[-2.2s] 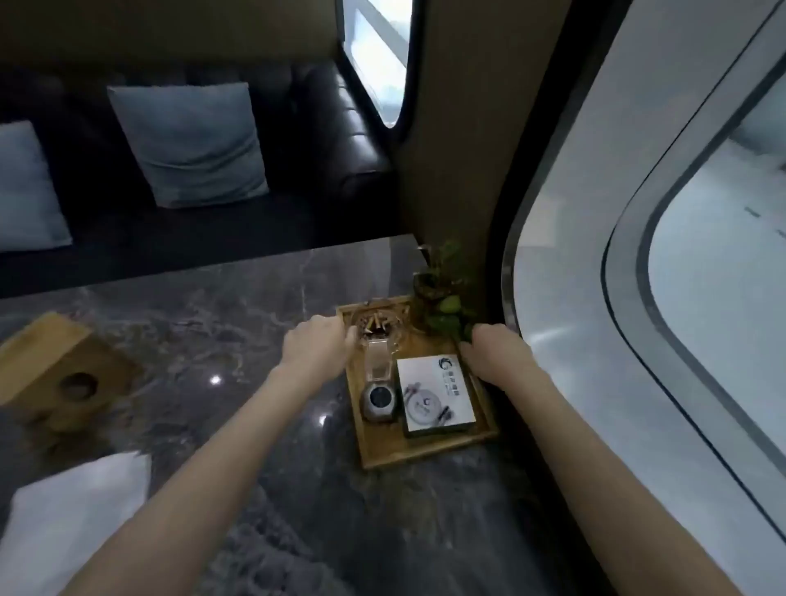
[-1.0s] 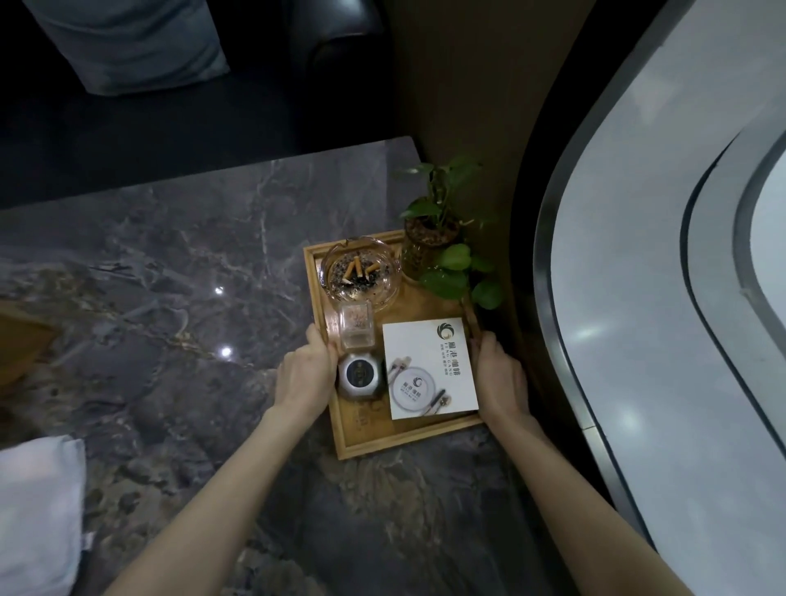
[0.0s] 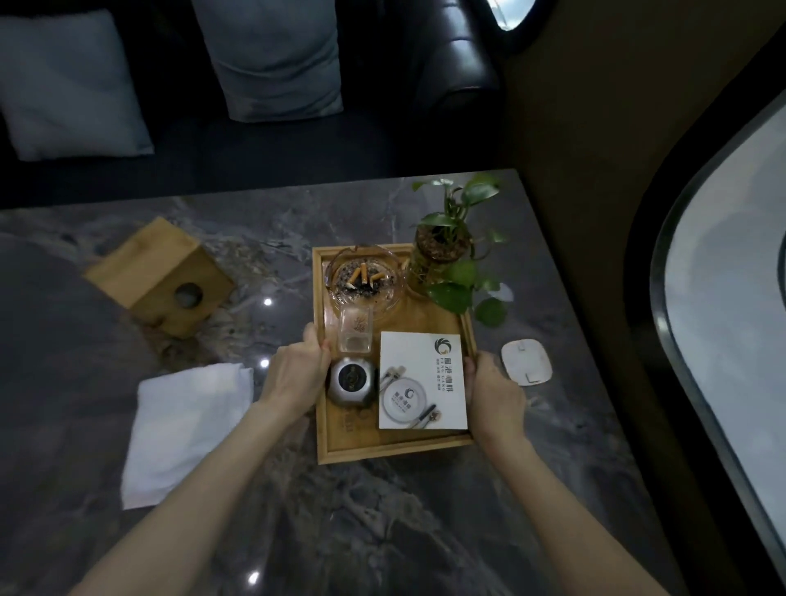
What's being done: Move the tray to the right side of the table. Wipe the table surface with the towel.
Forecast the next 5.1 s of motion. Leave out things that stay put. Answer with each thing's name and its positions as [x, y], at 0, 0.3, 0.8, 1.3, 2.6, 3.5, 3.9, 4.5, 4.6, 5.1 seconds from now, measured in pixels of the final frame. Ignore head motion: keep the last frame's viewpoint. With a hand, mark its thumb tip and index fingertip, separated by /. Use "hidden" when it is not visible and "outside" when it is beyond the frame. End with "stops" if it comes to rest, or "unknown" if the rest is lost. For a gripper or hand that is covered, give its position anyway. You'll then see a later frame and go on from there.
wooden tray with items: [391, 350] [357, 363] [345, 368] stops
white folded towel: [184, 428] [184, 428] [184, 428] [184, 428] [212, 432] [411, 422] [525, 412] [593, 263] [562, 266] [509, 287]
left hand: [325, 334]/[318, 331] [293, 351]/[286, 352] [284, 359]/[277, 351] [284, 372]/[271, 346] [164, 464]/[156, 450] [390, 434]/[410, 369] [503, 409]/[514, 356] [460, 370]/[426, 339] [456, 381]/[426, 353] [453, 385]/[432, 358]
right hand: [470, 356]/[478, 362] [432, 373]/[440, 390] [415, 378]/[422, 393] [418, 375]/[429, 377] [224, 410]/[224, 388] [447, 403]/[424, 393] [595, 389]/[538, 374] [576, 257]/[565, 251] [547, 260]/[539, 258] [484, 275]/[489, 262]

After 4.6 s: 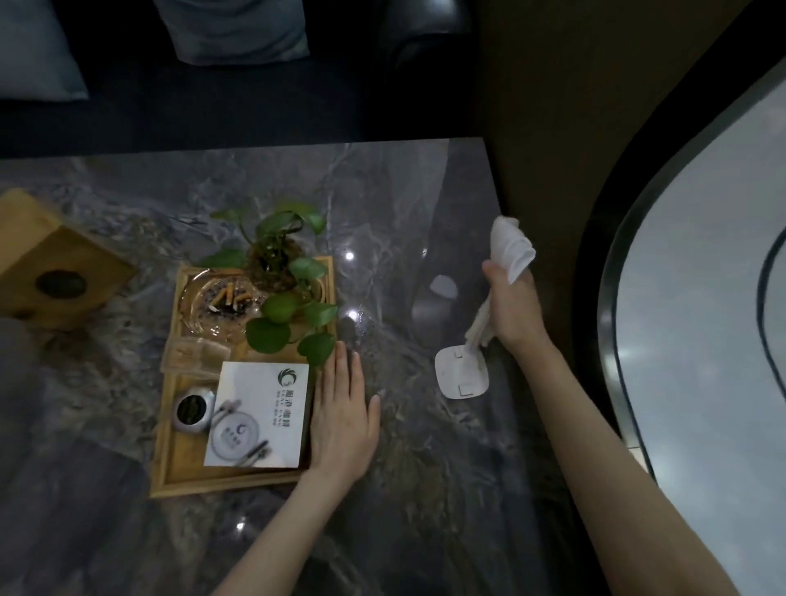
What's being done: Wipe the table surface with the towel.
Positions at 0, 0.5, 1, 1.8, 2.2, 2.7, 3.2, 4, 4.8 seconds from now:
white folded towel: [507, 264] [454, 280] [444, 289] [423, 341] [435, 293] [433, 274] [411, 330] [412, 454] [203, 511]
left hand: [375, 392]/[348, 355] [373, 395]/[357, 360] [372, 395]/[360, 358] [369, 402]/[345, 351] [380, 395]/[349, 351] [381, 388]/[347, 345] [376, 391]/[347, 349] [333, 405]/[352, 387] [112, 513]/[134, 475]
right hand: [484, 259]/[479, 253] [420, 268]/[433, 250] [392, 302]/[423, 258] [364, 367]/[393, 328] [382, 311]/[413, 261] [377, 294]/[403, 246] [361, 370]/[363, 315] [401, 457]/[389, 457] [214, 472]/[217, 448]

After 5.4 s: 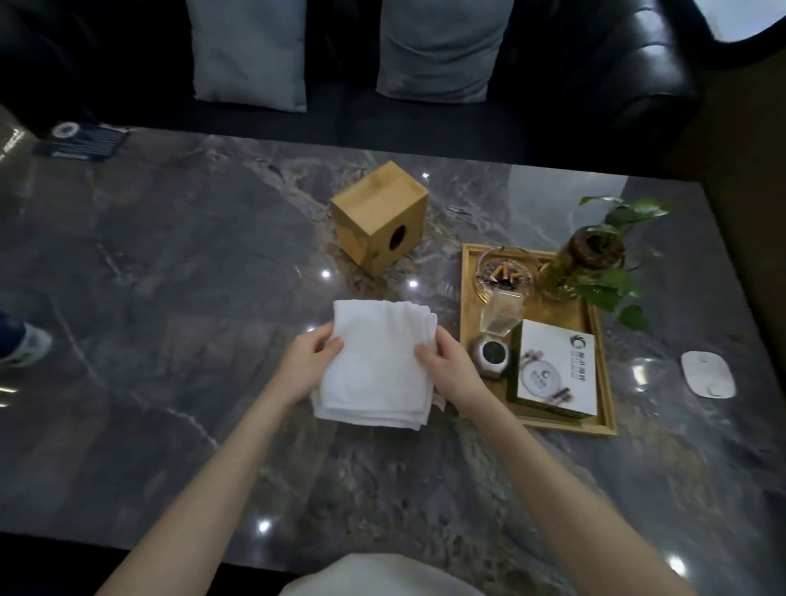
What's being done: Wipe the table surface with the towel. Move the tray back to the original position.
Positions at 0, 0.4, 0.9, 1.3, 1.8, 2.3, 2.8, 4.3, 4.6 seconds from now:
wooden tray with items: [536, 334] [536, 334] [536, 334] [536, 334] [532, 334] [531, 335] [607, 337] [685, 349] [703, 349]
left hand: [344, 337]/[352, 323] [336, 345]/[330, 326] [345, 339]/[343, 328] [464, 313]/[463, 321] [479, 322]/[460, 326] [473, 320]/[457, 323] [551, 318]/[534, 326] [644, 330]/[623, 335] [644, 362]/[626, 334]
right hand: [413, 341]/[412, 325] [417, 346]/[426, 308] [428, 348]/[423, 326] [614, 339]/[607, 353] [596, 352]/[602, 354] [600, 351]/[602, 362] [692, 345]/[690, 351] [774, 373]/[770, 371] outside

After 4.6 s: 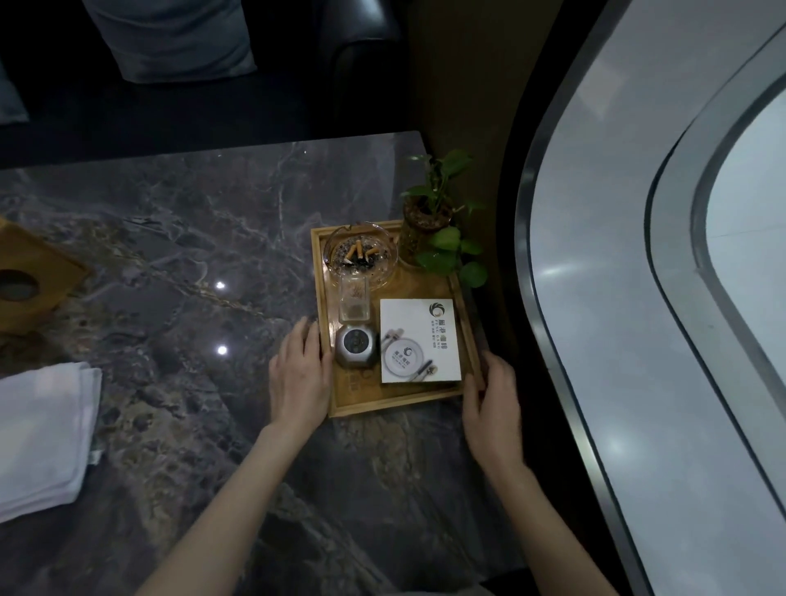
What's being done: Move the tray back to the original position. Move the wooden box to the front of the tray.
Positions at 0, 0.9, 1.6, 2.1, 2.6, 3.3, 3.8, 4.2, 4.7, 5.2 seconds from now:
wooden tray with items: [391, 315] [397, 309] [413, 296] stops
wooden tissue box: [32, 278] [32, 278] [32, 278] [32, 278] [32, 278] [32, 278] [32, 278] [28, 262] [42, 261] [252, 333]
left hand: [326, 348]/[312, 322] [341, 357]/[318, 320] [360, 342]/[338, 307] [363, 341]/[339, 309] [355, 352]/[343, 328] outside outside outside outside [185, 442]/[155, 338]
right hand: [470, 376]/[478, 351] [413, 388]/[405, 391] [432, 368]/[420, 371] [436, 366]/[425, 368] [409, 376]/[397, 401] [97, 308]/[111, 327] [6, 259]/[29, 199] [27, 270]/[36, 241] [38, 282]/[47, 240] [248, 390]/[261, 318]

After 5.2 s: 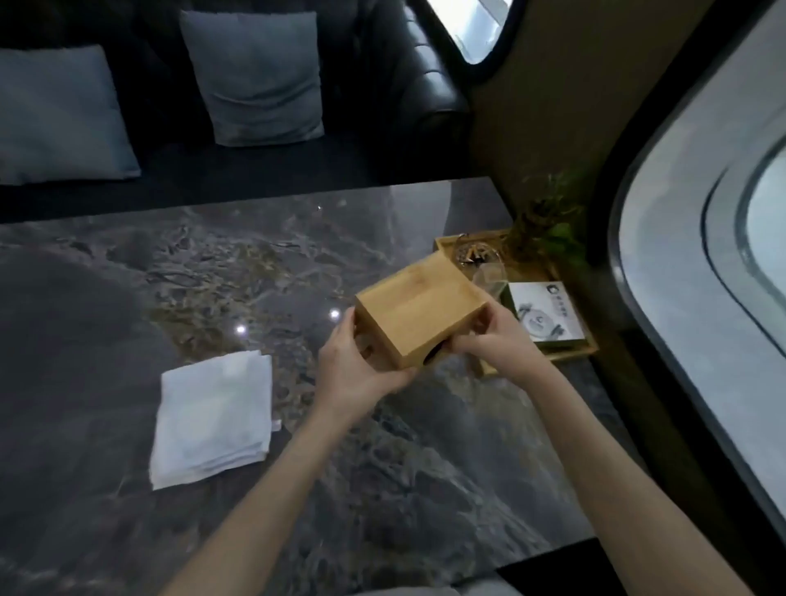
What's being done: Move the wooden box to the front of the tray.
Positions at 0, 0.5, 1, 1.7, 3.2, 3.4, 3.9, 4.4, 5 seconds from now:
wooden tissue box: [420, 313] [538, 383] [555, 400] [551, 402] [557, 411] [557, 410] [562, 409] [582, 391] [590, 385]
left hand: [422, 372]/[375, 307] [556, 442]/[502, 370] [573, 458]/[527, 383] [575, 468]/[512, 377] [554, 413]/[555, 416] [554, 414]/[556, 420] [597, 454]/[545, 387] [616, 433]/[567, 366] [622, 424]/[583, 360]
right hand: [444, 345]/[448, 293] [565, 415]/[571, 360] [586, 434]/[595, 379] [580, 435]/[604, 373] [583, 403]/[589, 381] [585, 402]/[589, 379] [592, 438]/[588, 398] [613, 413]/[608, 371] [616, 402]/[615, 364]

